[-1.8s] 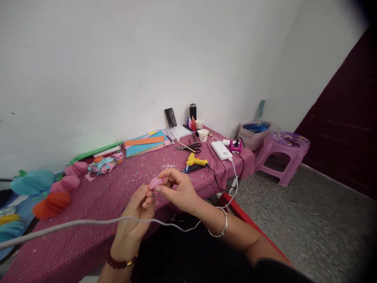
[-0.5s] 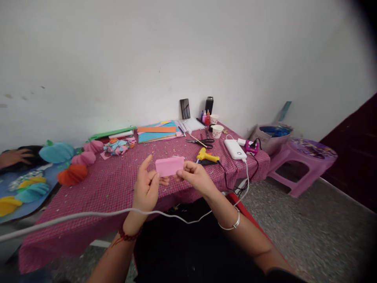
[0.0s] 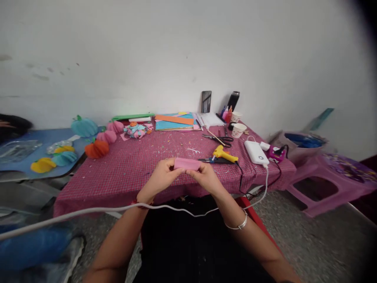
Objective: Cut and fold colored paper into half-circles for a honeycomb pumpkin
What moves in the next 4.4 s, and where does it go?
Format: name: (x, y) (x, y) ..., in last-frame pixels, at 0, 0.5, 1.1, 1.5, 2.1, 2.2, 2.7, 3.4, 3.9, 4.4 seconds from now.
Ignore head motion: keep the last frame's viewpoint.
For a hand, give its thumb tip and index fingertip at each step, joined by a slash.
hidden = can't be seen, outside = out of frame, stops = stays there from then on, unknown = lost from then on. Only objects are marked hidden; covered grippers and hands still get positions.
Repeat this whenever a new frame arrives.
folded pink paper: (187, 164) (182, 166) (186, 162) (182, 159) (164, 156) (164, 157) (168, 154) (195, 163) (183, 161) (185, 159)
left hand: (184, 168)/(186, 167) (180, 169)/(181, 171) (178, 161)/(176, 162) (173, 165)/(173, 167) (160, 158)/(159, 161) (157, 159)/(156, 161) (156, 154)/(159, 158) (188, 167)/(184, 170) (182, 161)/(177, 171) (175, 155)/(171, 167)
right hand: (186, 171)/(185, 169) (183, 169)/(186, 171) (182, 166)/(180, 162) (184, 160)/(186, 163) (169, 158)/(170, 161) (169, 158)/(170, 160) (167, 155)/(168, 157) (190, 168)/(190, 169) (188, 164)/(184, 174) (185, 166)/(184, 181)

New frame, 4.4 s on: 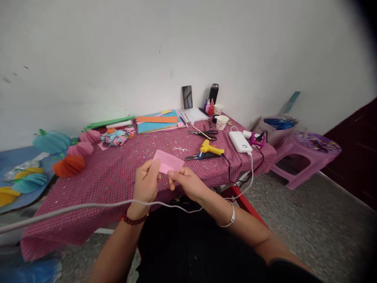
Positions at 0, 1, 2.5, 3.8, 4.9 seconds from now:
folded pink paper: (168, 163) (161, 154) hidden (171, 173) (179, 157)
yellow paper half-circle: (166, 112) (166, 112) (164, 102) (168, 168) (149, 168)
left hand: (158, 160)/(156, 174) (158, 153)/(153, 157) unknown
right hand: (168, 172)/(171, 186) (164, 157)/(164, 160) (164, 103)/(165, 105) (176, 172)/(179, 172) (181, 159)/(185, 160)

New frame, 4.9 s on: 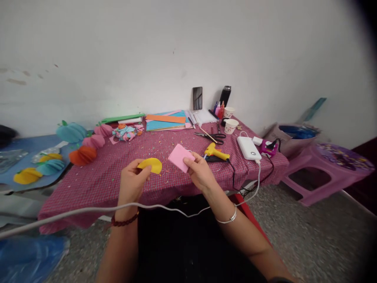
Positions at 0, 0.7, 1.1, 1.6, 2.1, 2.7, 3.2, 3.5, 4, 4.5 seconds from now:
folded pink paper: (181, 157) (177, 158) (171, 159) (167, 159) (149, 135) (156, 151) (159, 156) (161, 154) (178, 152) (179, 152)
yellow paper half-circle: (151, 165) (155, 168) (169, 172) (155, 174) (124, 140) (118, 140) (120, 156) (129, 152) (162, 148) (163, 156)
left hand: (152, 166)/(150, 164) (156, 170)/(152, 172) (168, 172)/(167, 176) (160, 171)/(159, 175) (145, 146)/(144, 149) (148, 159)/(142, 156) (153, 164)/(146, 163) (153, 161)/(150, 161) (171, 156)/(168, 155) (170, 161)/(169, 160)
right hand: (183, 160)/(186, 162) (178, 160)/(182, 164) (173, 168)/(180, 171) (169, 168)/(173, 172) (151, 145)/(155, 143) (152, 157)/(154, 157) (154, 162)/(158, 163) (158, 158)/(160, 162) (175, 155)/(177, 159) (176, 157)/(176, 157)

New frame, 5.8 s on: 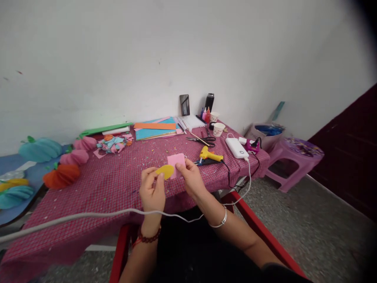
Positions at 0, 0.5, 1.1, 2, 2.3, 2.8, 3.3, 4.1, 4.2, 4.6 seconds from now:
folded pink paper: (176, 164) (179, 163) (161, 163) (160, 167) (158, 167) (167, 170) (166, 167) (166, 167) (166, 169) (167, 157)
yellow paper half-circle: (166, 171) (159, 170) (160, 173) (162, 175) (164, 173) (163, 174) (166, 172) (166, 171) (166, 173) (167, 161)
left hand: (163, 174)/(165, 174) (158, 172)/(154, 175) (163, 170)/(162, 170) (158, 174)/(156, 172) (160, 173)/(159, 175) (164, 177)/(162, 175) unknown
right hand: (176, 164)/(176, 164) (178, 163)/(179, 164) (167, 167)/(172, 168) (163, 170)/(167, 171) (161, 168)/(166, 171) (169, 173)/(167, 170) (174, 171)/(171, 169) (173, 170)/(174, 170) (172, 171)/(174, 171) (169, 164)/(171, 166)

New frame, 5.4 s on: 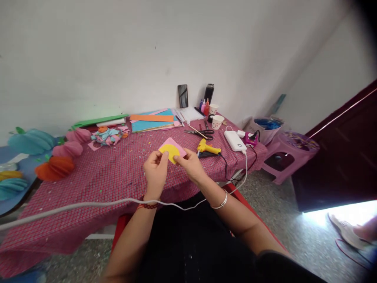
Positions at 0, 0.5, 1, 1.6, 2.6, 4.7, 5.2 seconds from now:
folded pink paper: (174, 146) (172, 153) (174, 153) (170, 151) (161, 153) (120, 145) (122, 128)
yellow paper half-circle: (170, 153) (169, 159) (170, 158) (167, 156) (159, 158) (120, 152) (123, 137)
black scissors: (201, 133) (201, 133) (201, 133) (201, 133) (201, 133) (210, 113) (162, 167)
left hand: (167, 153)/(165, 160) (165, 156)/(161, 162) (167, 156)/(162, 163) (163, 156)/(161, 164) (163, 162)/(157, 167) (124, 156)/(122, 163) (128, 140)/(125, 141)
right hand: (173, 157)/(175, 157) (171, 161)/(172, 162) (169, 164)/(170, 165) (167, 168)/(169, 170) (166, 169)/(167, 168) (212, 118)/(209, 109) (169, 185)/(155, 163)

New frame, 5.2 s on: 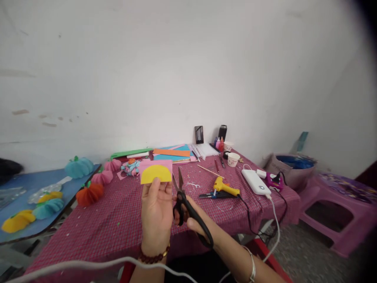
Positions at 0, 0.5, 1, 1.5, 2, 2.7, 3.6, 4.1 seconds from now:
folded pink paper: (156, 167) (163, 172) (166, 174) (177, 182) (187, 192) (191, 204) (189, 201) (194, 212)
yellow paper half-circle: (156, 175) (165, 178) (164, 180) (174, 188) (183, 199) (186, 203) (191, 206) (192, 210)
black scissors: (184, 206) (192, 204) (186, 200) (193, 215) (193, 215) (193, 215) (193, 215) hidden
left hand: (159, 178)/(156, 177) (168, 181)/(165, 185) (170, 185)/(162, 187) (174, 191)/(171, 195) (186, 203)/(182, 194) (183, 207)/(179, 213) (184, 210)/(181, 218) (187, 211)/(182, 218)
right hand: (188, 225)/(174, 200) (189, 222)/(176, 204) (186, 203)/(184, 192) (187, 191)/(183, 190) (191, 189)/(191, 195) (187, 191)/(188, 196) (192, 195)/(193, 199) (188, 200)/(191, 204)

